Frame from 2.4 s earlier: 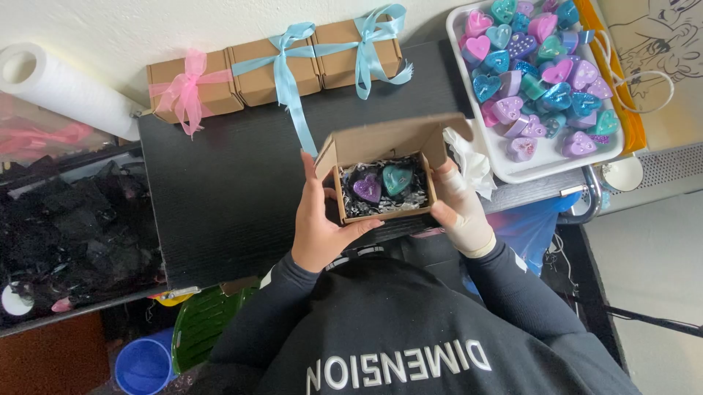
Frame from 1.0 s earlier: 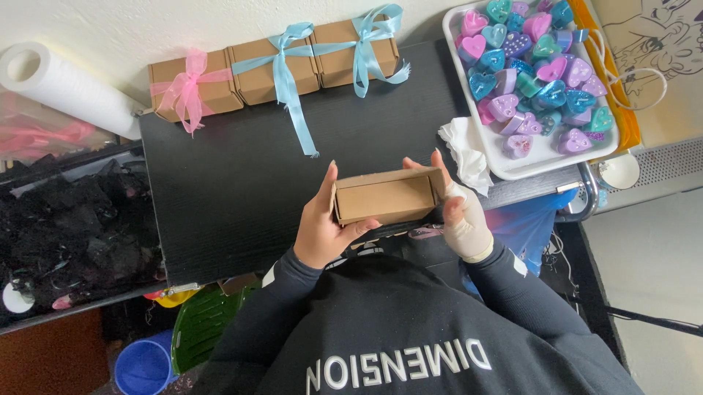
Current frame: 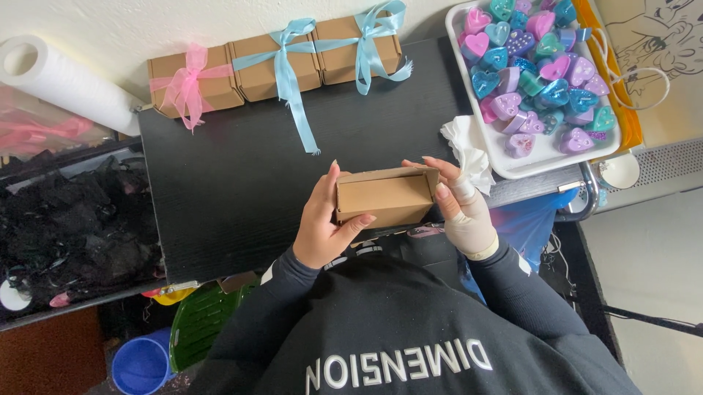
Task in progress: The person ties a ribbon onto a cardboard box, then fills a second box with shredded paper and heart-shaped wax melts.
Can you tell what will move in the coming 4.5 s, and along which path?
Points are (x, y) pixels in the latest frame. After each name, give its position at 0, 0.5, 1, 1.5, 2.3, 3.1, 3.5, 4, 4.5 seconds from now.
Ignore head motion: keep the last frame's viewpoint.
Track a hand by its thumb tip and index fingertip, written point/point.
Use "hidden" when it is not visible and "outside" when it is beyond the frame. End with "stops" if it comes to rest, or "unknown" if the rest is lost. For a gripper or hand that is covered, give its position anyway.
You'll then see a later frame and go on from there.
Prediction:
small brown cardboard box: (386, 199) (381, 206) (383, 209) (396, 199) (388, 175) stops
sheer pink ribbon: hidden hidden hidden hidden hidden (489, 220) (485, 217) (496, 219) (517, 228)
left hand: (374, 218)/(335, 162) (366, 218)/(346, 183) (374, 234)/(351, 214) (394, 237)/(363, 155) (412, 236)/(417, 227) (451, 241)/(447, 219) (443, 231)/(445, 217) (431, 223)/(428, 218) (451, 240)/(451, 212)
right hand: (438, 188)/(423, 161) (425, 229)/(424, 173) (414, 234)/(426, 195) (428, 237)/(428, 171) (507, 233)/(500, 230) (474, 223)/(469, 213) (466, 217)/(464, 217) (496, 219)/(505, 206) (521, 248)/(522, 221)

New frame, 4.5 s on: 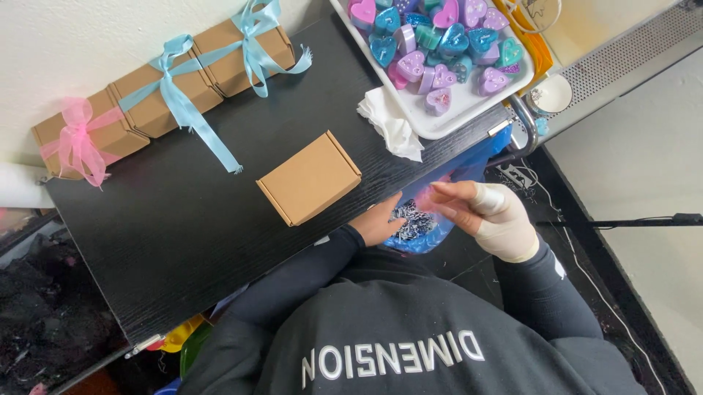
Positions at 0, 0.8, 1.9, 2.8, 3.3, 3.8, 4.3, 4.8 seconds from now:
small brown cardboard box: (309, 179) (309, 179) (309, 179) (272, 226) (302, 236) (273, 224) (254, 228) (190, 250)
sheer pink ribbon: (431, 199) (321, 225) (280, 265) (238, 276) (272, 237) (302, 202) (312, 185) (290, 202)
left hand: (404, 220)/(399, 192) (252, 262)/(263, 225) (203, 286)/(193, 262) (238, 241)/(255, 226) (261, 237)/(282, 227) (246, 217)/(249, 200) (245, 213)/(223, 197) (201, 253)/(146, 194)
right hand: (445, 215)/(435, 189) (424, 165)/(420, 144) (349, 200)/(321, 151) (316, 280)/(301, 189) (322, 180)/(270, 193) (300, 185)/(287, 149) (351, 138)/(341, 100) (339, 164)/(325, 136)

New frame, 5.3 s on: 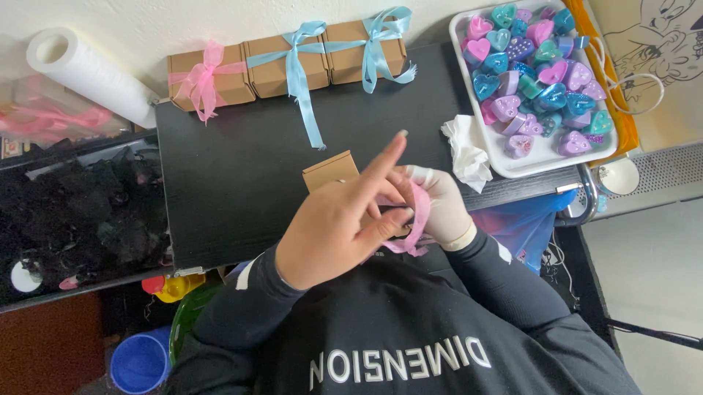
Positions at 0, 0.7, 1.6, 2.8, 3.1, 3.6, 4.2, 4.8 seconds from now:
small brown cardboard box: (336, 184) (336, 184) (336, 184) (366, 183) (365, 187) (374, 192) (368, 184) (370, 185)
sheer pink ribbon: (415, 217) (418, 178) (417, 183) (406, 183) (403, 175) (383, 201) (369, 190) (371, 195)
left hand: (411, 229)/(402, 138) (356, 252)/(378, 187) (366, 247)/(367, 185) (407, 234)/(398, 178) (398, 214)/(399, 180) (374, 195)/(378, 159) (348, 197)/(348, 166) (345, 193)/(348, 171)
right hand: (394, 191)/(381, 188) (476, 122)/(444, 135) (498, 154)/(508, 112) (424, 233)/(409, 209) (355, 277)/(327, 266) (393, 175)/(386, 139) (385, 171)/(390, 158) (393, 196)/(400, 192)

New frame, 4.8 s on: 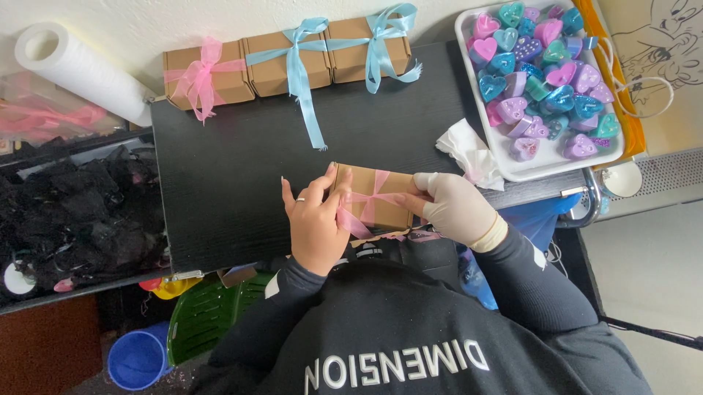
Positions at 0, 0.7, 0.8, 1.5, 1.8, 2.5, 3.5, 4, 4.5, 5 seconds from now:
small brown cardboard box: (373, 197) (389, 210) (391, 211) (425, 214) (422, 218) (373, 214) (363, 225) (359, 213) (368, 204) (370, 207)
sheer pink ribbon: (371, 200) (387, 215) (389, 215) (428, 218) (430, 221) (378, 217) (368, 230) (366, 218) (372, 204) (375, 205)
left hand: (345, 197)/(348, 175) (358, 202)/(361, 185) (357, 203)/(362, 185) (328, 242)/(346, 238) (320, 260)/(350, 241) (320, 208)/(349, 212) (312, 201)/(355, 202) (319, 194)/(332, 183) (352, 197)/(337, 178) (356, 192)/(323, 173)
right hand: (394, 202)/(401, 197) (415, 225)/(413, 243) (419, 224)/(425, 248) (469, 215)/(467, 228) (473, 217)/(471, 230) (429, 216)/(436, 233) (420, 237)/(412, 239) (412, 218)/(433, 224) (410, 199)/(432, 209) (405, 198)/(421, 211)

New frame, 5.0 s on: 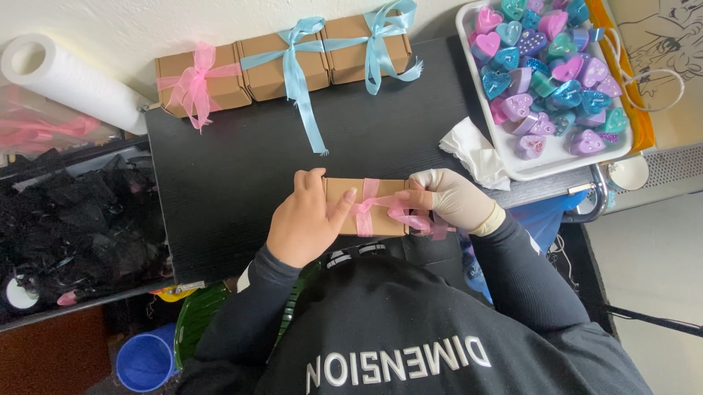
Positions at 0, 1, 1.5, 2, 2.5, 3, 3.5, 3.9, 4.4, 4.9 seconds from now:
sheer pink ribbon: (371, 204) (389, 214) (355, 185) (356, 201) (363, 204) (364, 201) (372, 198) (375, 199) (379, 199) (380, 195)
left hand: (352, 192)/(318, 173) (397, 235)/(383, 226) (266, 125)/(255, 115) (353, 202)/(341, 200) (378, 220)/(360, 204) (372, 211)/(370, 187) (369, 208)/(372, 169) (380, 216)/(379, 167) (383, 203)/(378, 166) (377, 200)/(374, 164)
right hand: (401, 196)/(418, 209) (401, 189)/(411, 207) (398, 191)/(416, 204) (397, 193)/(409, 206) (417, 195)/(420, 211) (407, 204)/(420, 219) (389, 231)/(400, 218) (383, 223)/(396, 206) (413, 237)/(415, 229) (384, 233)/(395, 214)

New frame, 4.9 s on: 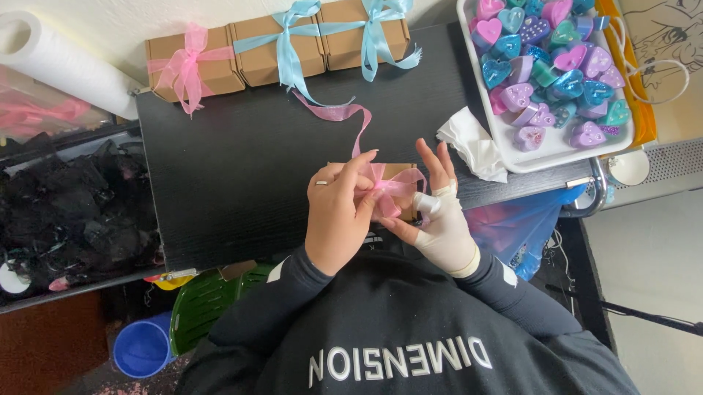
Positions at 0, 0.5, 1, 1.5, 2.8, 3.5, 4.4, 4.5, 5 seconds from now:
small brown cardboard box: (373, 192) (354, 177) (365, 184) (354, 195) (364, 195) (364, 195) (376, 200) stops
sheer pink ribbon: (381, 188) (401, 200) (371, 208) (357, 218) (360, 202) (372, 197) (366, 202) stops
left hand: (378, 192)/(375, 156) (359, 174)/(359, 136) (376, 199)/(403, 158) (377, 200)/(396, 165) (340, 221)/(326, 233) (330, 207)/(319, 216) (328, 211)/(332, 189) (331, 217)/(332, 194) (331, 235)/(336, 240)
right hand: (384, 226)/(396, 207) (521, 293)/(528, 274) (417, 232)/(432, 209) (379, 235)/(393, 214) (380, 201)/(406, 197) (402, 197)/(427, 205) (400, 220)/(409, 222) stops

